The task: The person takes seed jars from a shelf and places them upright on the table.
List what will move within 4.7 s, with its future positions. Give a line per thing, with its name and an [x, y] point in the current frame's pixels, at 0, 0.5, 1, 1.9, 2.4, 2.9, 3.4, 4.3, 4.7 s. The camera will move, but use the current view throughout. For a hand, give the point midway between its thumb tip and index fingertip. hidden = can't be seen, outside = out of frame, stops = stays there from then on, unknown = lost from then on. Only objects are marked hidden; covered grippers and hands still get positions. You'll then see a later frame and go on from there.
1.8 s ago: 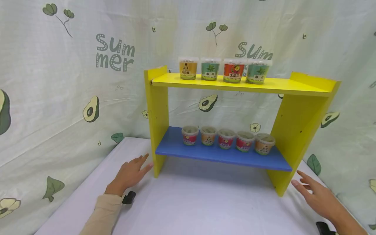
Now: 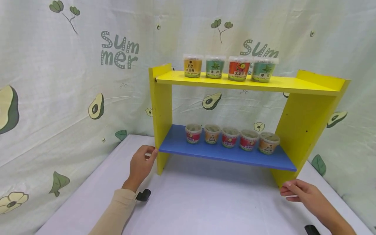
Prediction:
left hand: [156, 152] [165, 147] [169, 143] stops
right hand: [288, 187] [278, 190] [274, 188] [272, 158] [297, 117] [309, 63] [291, 57] [264, 57] [265, 66]

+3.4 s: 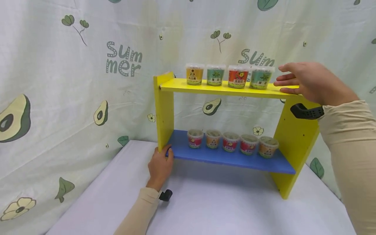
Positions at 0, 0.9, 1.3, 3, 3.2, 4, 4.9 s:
teal-label seed jar: [261, 78] [260, 78] [261, 78] hidden hidden [248, 129] [222, 145]
right hand: [286, 66] [261, 66] [262, 73] unknown

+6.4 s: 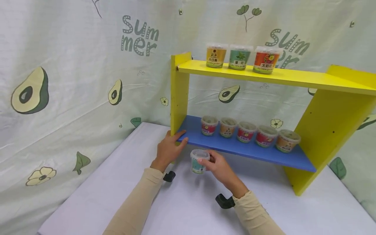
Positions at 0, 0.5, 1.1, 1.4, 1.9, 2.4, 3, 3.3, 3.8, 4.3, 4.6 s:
teal-label seed jar: [199, 161] [192, 167] [189, 170] stops
right hand: [200, 158] [193, 164] [190, 168] [190, 169] [189, 169] [190, 172] [196, 171] [201, 172] [215, 168] [220, 147] [233, 135]

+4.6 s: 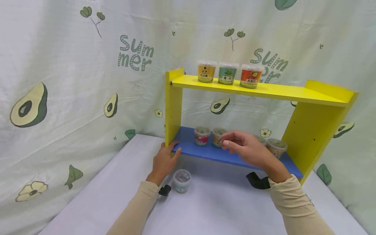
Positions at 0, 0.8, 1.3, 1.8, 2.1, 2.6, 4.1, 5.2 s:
red-label seed jar: [251, 76] [251, 76] [251, 76] [251, 76] [251, 76] [251, 76] [252, 77] [264, 69]
right hand: [224, 142] [263, 106] [282, 82] [280, 77] [277, 64] [270, 62] [254, 67] [272, 56]

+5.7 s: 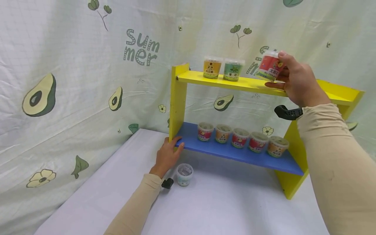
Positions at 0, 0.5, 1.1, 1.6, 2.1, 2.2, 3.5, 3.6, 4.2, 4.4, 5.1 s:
red-label seed jar: [271, 66] [272, 66] [266, 87] [249, 131] [229, 146] [225, 147] [212, 162] [210, 163] [207, 170] [206, 172] [205, 175]
right hand: [278, 55] [282, 54] [277, 76] [260, 123] [236, 140] [233, 140] [215, 159] [214, 160] [210, 165] [209, 167] [208, 171]

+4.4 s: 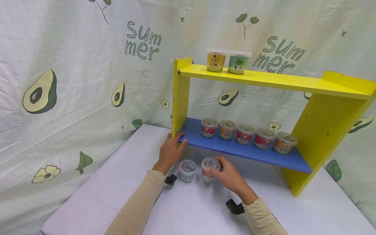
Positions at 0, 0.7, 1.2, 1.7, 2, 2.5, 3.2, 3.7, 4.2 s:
right hand: [212, 165] [211, 168] [208, 172] [208, 173] [209, 171] [211, 173] [213, 169] [221, 164] [228, 160]

